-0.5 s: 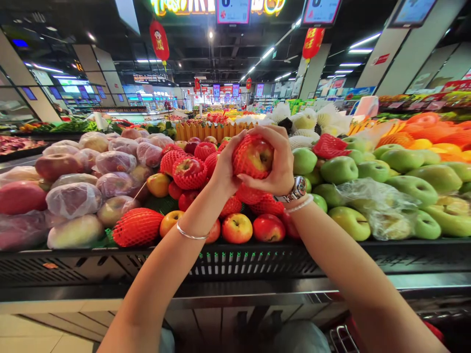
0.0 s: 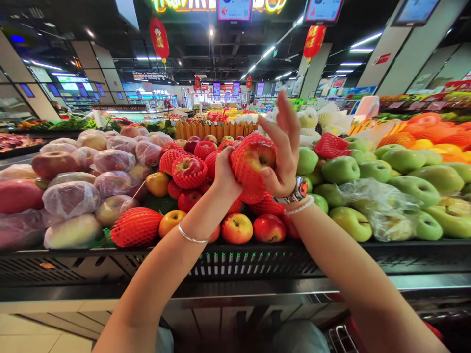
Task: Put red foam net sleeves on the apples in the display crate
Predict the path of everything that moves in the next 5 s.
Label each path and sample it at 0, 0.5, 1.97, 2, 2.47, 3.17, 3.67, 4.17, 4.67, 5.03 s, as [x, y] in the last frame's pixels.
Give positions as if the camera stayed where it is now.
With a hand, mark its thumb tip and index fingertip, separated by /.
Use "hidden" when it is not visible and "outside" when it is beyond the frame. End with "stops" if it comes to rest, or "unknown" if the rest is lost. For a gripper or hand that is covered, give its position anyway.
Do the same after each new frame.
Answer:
red apple in red foam net: [254, 163] [253, 165] [267, 149] [268, 149] [270, 148] [268, 146] [264, 142] [209, 104] [152, 181] [157, 193]
right hand: [260, 171]/[248, 126] [265, 157]/[245, 147] [292, 124]/[273, 115] [300, 123]/[278, 113] [296, 127]/[260, 130] [296, 125]/[258, 126] [307, 113]/[264, 108] [277, 131]/[276, 125] [269, 138]/[268, 137] [267, 139]/[267, 140]

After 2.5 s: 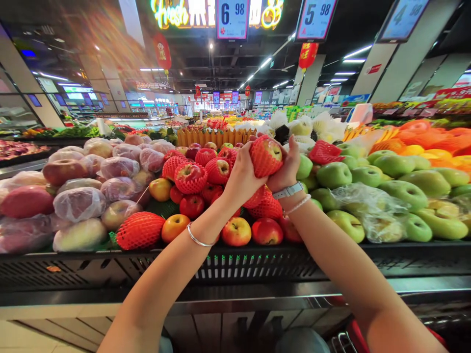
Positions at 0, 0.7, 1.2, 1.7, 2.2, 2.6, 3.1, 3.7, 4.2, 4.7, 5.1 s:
red apple in red foam net: [266, 156] [264, 154] [261, 151] [206, 123] [154, 186] [159, 197] [161, 200] [157, 204] stops
red foam net sleeve: [325, 153] [325, 153] [325, 153] [325, 153] [325, 153] [325, 153] [325, 153] [322, 150] [243, 143] [244, 150] [244, 151]
left hand: [263, 175]/[255, 143] [274, 170]/[254, 139] [273, 168]/[249, 138] [223, 140]/[188, 111] [158, 199]/[151, 172] [161, 212]/[164, 192] [165, 203]/[164, 187] [239, 151]/[235, 158] [229, 143]/[230, 143] [239, 153]/[238, 139] [235, 153]/[230, 132]
right hand: [289, 137]/[257, 139] [289, 135]/[255, 136] [298, 125]/[260, 120] [273, 139]/[273, 134] [266, 146]/[266, 145] [264, 147]/[265, 148] [283, 152]/[290, 148] [302, 154]/[305, 153] [265, 143]/[254, 140] [256, 149]/[255, 153] [254, 153]/[255, 155]

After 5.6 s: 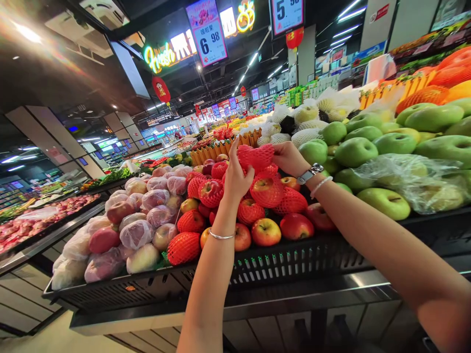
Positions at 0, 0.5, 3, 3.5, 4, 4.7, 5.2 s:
red foam net sleeve: [255, 157] [261, 156] hidden [258, 160] [257, 161] [261, 159] [262, 165]
yellow apple: [189, 206] [189, 206] [179, 197] [165, 178] [167, 177] [232, 164] [236, 174]
left hand: [248, 165]/[236, 137] [254, 160]/[242, 136] [183, 190]/[169, 193] [158, 174]/[150, 178] [151, 178]/[165, 174] [237, 164]/[226, 155] [234, 166]/[242, 161]

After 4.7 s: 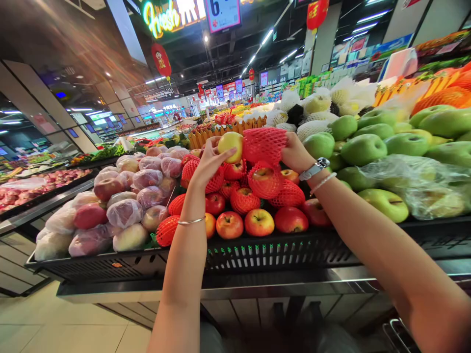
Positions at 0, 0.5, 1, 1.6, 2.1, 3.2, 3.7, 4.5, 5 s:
red foam net sleeve: [264, 145] [265, 152] [262, 156] [263, 155] [261, 158] [253, 146] [256, 154] [254, 147] [255, 148]
yellow apple: [231, 147] [235, 160] [239, 163] [238, 158] [242, 160] hidden [248, 155] [247, 151] [248, 149]
left hand: [236, 149]/[226, 138] [234, 151]/[242, 146] [242, 149]/[240, 142] [244, 147]/[238, 133] [246, 146]/[244, 140] unknown
right hand: [256, 149]/[257, 150] [256, 152]/[261, 152] [251, 167]/[251, 160] [249, 164]/[249, 158] [248, 172]/[241, 155] [266, 141]/[264, 140] [249, 165]/[249, 159] [259, 150]/[255, 140] [250, 160]/[250, 141]

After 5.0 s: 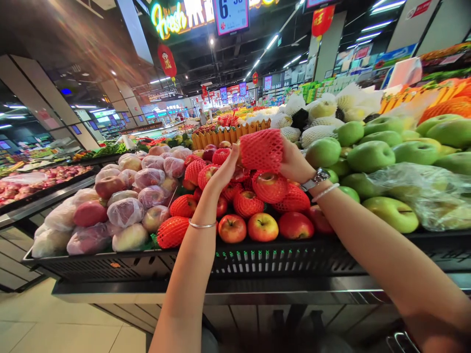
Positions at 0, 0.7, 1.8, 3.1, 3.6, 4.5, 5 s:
red foam net sleeve: [261, 150] [262, 152] [263, 149] [270, 155] [269, 151] [275, 150] [282, 148]
yellow apple: [255, 151] [255, 152] [257, 149] [269, 155] [269, 152] [274, 151] [281, 148]
left hand: [240, 142]/[248, 141] [258, 153]/[250, 136] [269, 160]/[250, 126] unknown
right hand: [257, 162]/[256, 143] [257, 161]/[252, 154] [258, 171]/[257, 145] [283, 134]/[263, 139] [280, 132]/[265, 129] [293, 124]/[273, 127] [297, 124]/[283, 133]

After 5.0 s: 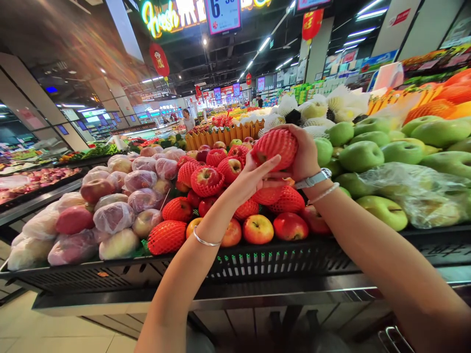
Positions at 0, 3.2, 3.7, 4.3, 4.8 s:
red foam net sleeve: [275, 149] [275, 162] [269, 169] [282, 151] [275, 153]
yellow apple: [274, 149] [275, 162] [269, 169] [282, 152] [275, 153]
left hand: [280, 156]/[264, 142] [286, 172]/[291, 161] [279, 173]/[285, 160] [296, 182]/[286, 139] [287, 173]/[263, 131]

